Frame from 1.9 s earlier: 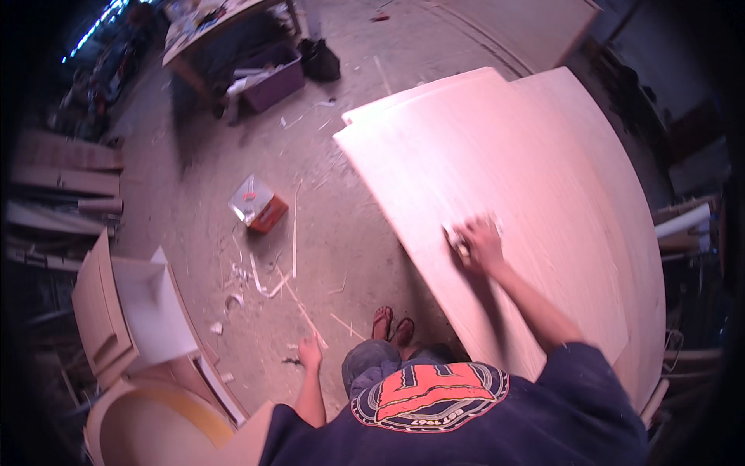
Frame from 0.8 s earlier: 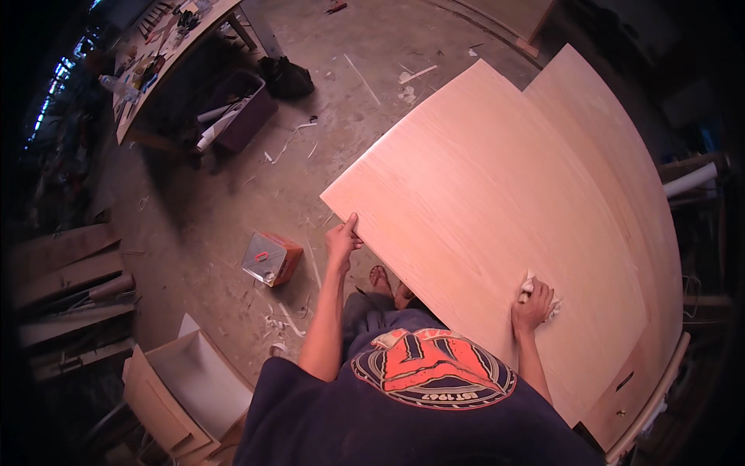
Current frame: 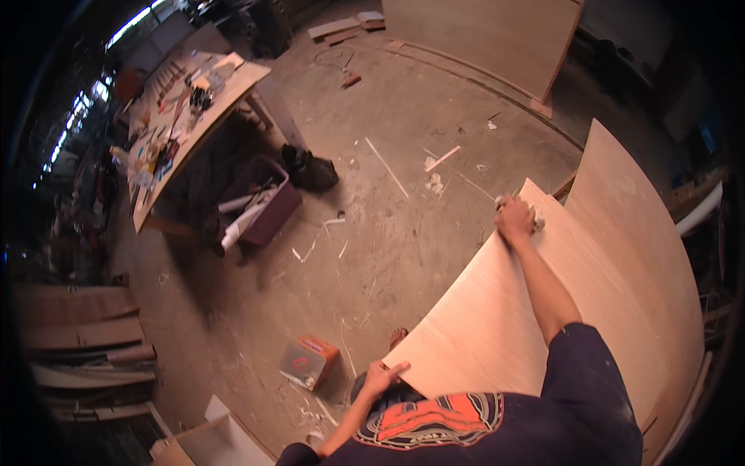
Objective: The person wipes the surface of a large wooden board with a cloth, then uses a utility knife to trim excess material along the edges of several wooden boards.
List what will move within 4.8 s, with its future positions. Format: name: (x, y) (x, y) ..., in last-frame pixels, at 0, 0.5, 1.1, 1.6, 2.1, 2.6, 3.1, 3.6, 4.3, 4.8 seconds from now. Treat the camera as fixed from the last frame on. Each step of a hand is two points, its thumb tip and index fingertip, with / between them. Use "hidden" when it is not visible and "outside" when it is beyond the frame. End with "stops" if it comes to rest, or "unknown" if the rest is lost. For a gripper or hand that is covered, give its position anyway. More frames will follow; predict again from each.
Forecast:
large veneered wooden board: (536, 315) (528, 321) (533, 321) (548, 332) (489, 336) stops
white cloth wrapped around a block: (519, 214) (443, 305) (434, 337) (480, 280) (620, 303) (658, 376) (650, 337) (602, 256) (558, 171) (626, 276)
left hand: (408, 364)/(403, 367) (413, 359)/(411, 360) (413, 368)/(415, 368) (381, 367)/(385, 356) (507, 284)/(506, 269) (557, 303)/(565, 278) (564, 311)/(567, 288) (588, 328)/(589, 306) (599, 322)/(604, 303) (589, 323)/(595, 294)
right hand: (502, 213)/(504, 204) (417, 321)/(418, 314) (402, 335)/(407, 333) (465, 275)/(468, 270) (614, 283)/(617, 281) (659, 364)/(660, 363) (645, 331)/(646, 330) (600, 265)/(598, 254) (557, 179)/(544, 168) (622, 285)/(623, 280)

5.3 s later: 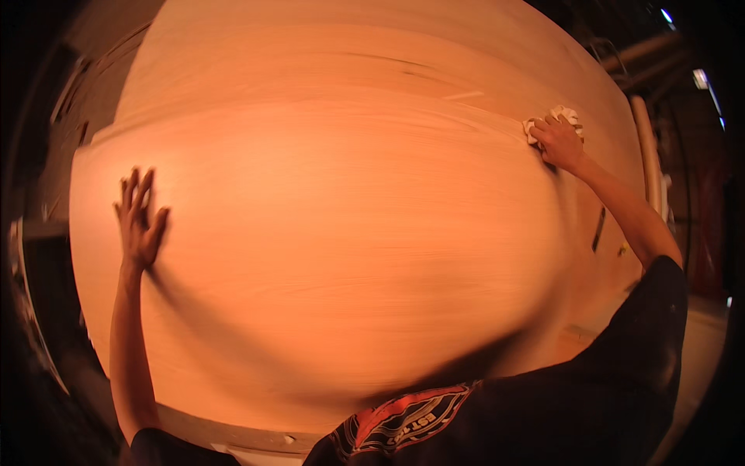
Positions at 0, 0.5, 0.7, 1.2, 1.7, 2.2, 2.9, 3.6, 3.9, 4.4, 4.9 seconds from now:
large veneered wooden board: (326, 256) (326, 256) (326, 256) (326, 256) (326, 256) (326, 256) (326, 256) (284, 257) (268, 218) stops
white cloth wrapped around a block: (555, 126) (528, 204) (514, 354) (443, 108) (98, 135) (166, 358) (547, 362) (564, 298) (564, 278) (564, 278) hidden
flat dark metal blade: (598, 230) (598, 230) (598, 230) (598, 230) (598, 230) (598, 230) (598, 230) (598, 230) (598, 230) (573, 221) (521, 255)
left hand: (165, 209)/(149, 173) (231, 201)/(196, 161) (230, 209)/(192, 167) (263, 200)/(215, 156) (293, 209)/(265, 146) (283, 322)/(222, 273) (347, 444)/(341, 440) (395, 388)/(391, 374) (411, 389)/(385, 399) (473, 399)/(471, 400) (316, 421)/(307, 425)
right hand: (541, 142)/(534, 132) (521, 215)/(524, 191) (503, 350)/(513, 331) (440, 129)/(426, 112) (87, 174)/(91, 161) (168, 384)/(165, 381) (549, 369)/(550, 363) (579, 294)/(580, 274) (565, 205)/(564, 178) (559, 184)/(561, 174) (495, 191)/(496, 187)

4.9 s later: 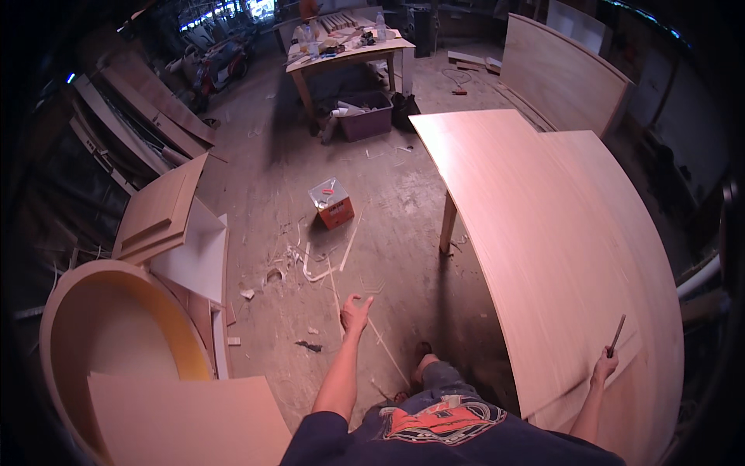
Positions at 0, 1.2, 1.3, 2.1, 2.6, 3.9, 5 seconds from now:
flat dark metal blade: (616, 337) (475, 112) (476, 111) (432, 126) (480, 109) (488, 99) (485, 100)
left hand: (372, 307)/(358, 300) (437, 147)/(435, 152) (443, 152)/(440, 161) (450, 122)/(448, 126) (481, 118)/(484, 118) (480, 128)/(478, 130) (441, 137)/(431, 141)
right hand: (605, 350)/(607, 349) (503, 156)/(492, 162) (502, 157)/(491, 164) (428, 138)/(433, 145) (469, 117)/(476, 124) (491, 118)/(483, 126) (490, 126)/(480, 132)

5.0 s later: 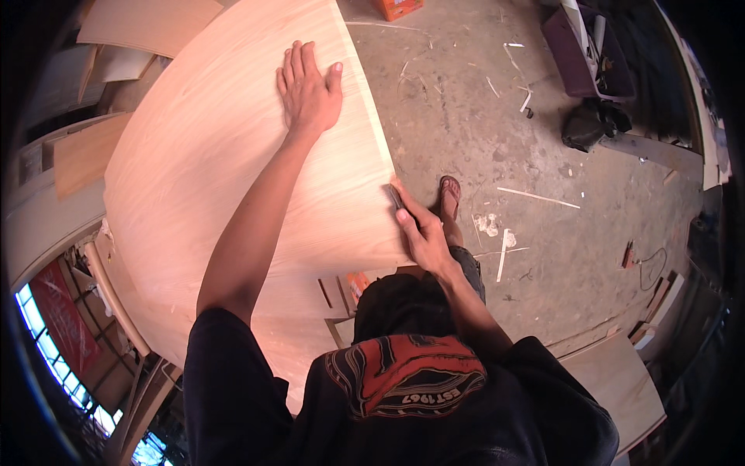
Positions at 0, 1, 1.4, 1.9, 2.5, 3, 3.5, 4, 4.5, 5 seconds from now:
flat dark metal blade: (398, 200) (393, 182) (388, 174) (360, 77) outside (538, 157) (487, 117) (392, 127) (399, 158) (407, 196)
right hand: (399, 214)/(400, 185) (393, 193)/(392, 166) (389, 185)/(386, 162) (360, 78)/(358, 78) outside (528, 125)/(527, 135) (485, 114)/(493, 111) (398, 123)/(390, 117) (401, 150)/(397, 143) (412, 182)/(407, 187)

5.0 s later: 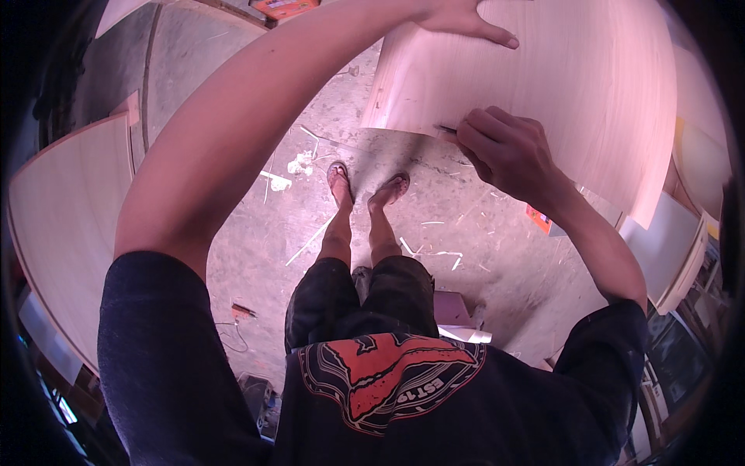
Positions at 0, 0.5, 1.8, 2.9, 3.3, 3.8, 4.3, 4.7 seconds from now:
flat dark metal blade: (449, 130) (407, 117) hidden (611, 195) (574, 252) (603, 210) (605, 210) (607, 203)
left hand: (511, 38)/outside (512, 38)/outside (538, 192)/(527, 184) (628, 136)/(620, 113) (645, 80)/(636, 47) (644, 74)/(636, 42) (645, 77)/(638, 46) (644, 81)/(637, 48)
right hand: (463, 146)/(464, 138) (429, 133)/(428, 124) (605, 238)/(605, 246) (617, 188)/(612, 171) (573, 253)/(571, 234) (599, 219)/(607, 198) (605, 219)/(605, 197) (607, 207)/(608, 187)

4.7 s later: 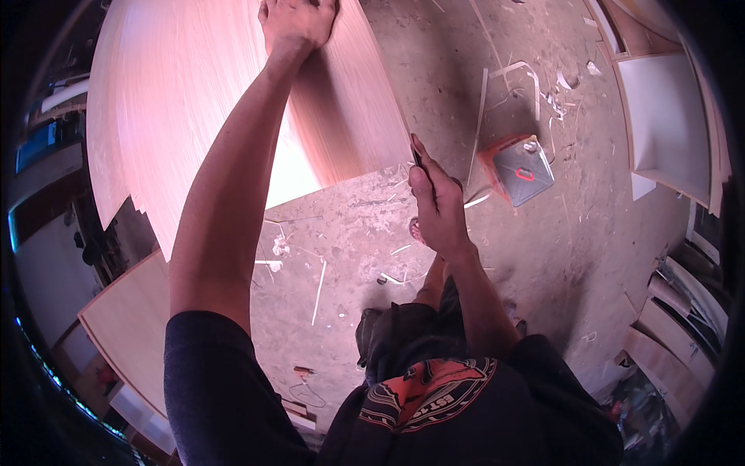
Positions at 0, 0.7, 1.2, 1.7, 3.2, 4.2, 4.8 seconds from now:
large veneered wooden board: (239, 93) (239, 93) (239, 93) (239, 93) (239, 93) (289, 89) (315, 67)
flat dark metal blade: (418, 160) (383, 52) outside outside hidden hidden outside
left hand: outside outside (327, 17)/outside (344, 47)/(316, 24) (337, 111)/(286, 116) (382, 65)/(380, 61) (280, 230)/(291, 217)
right hand: (412, 168)/(414, 137) (371, 43)/(373, 34) outside outside unknown

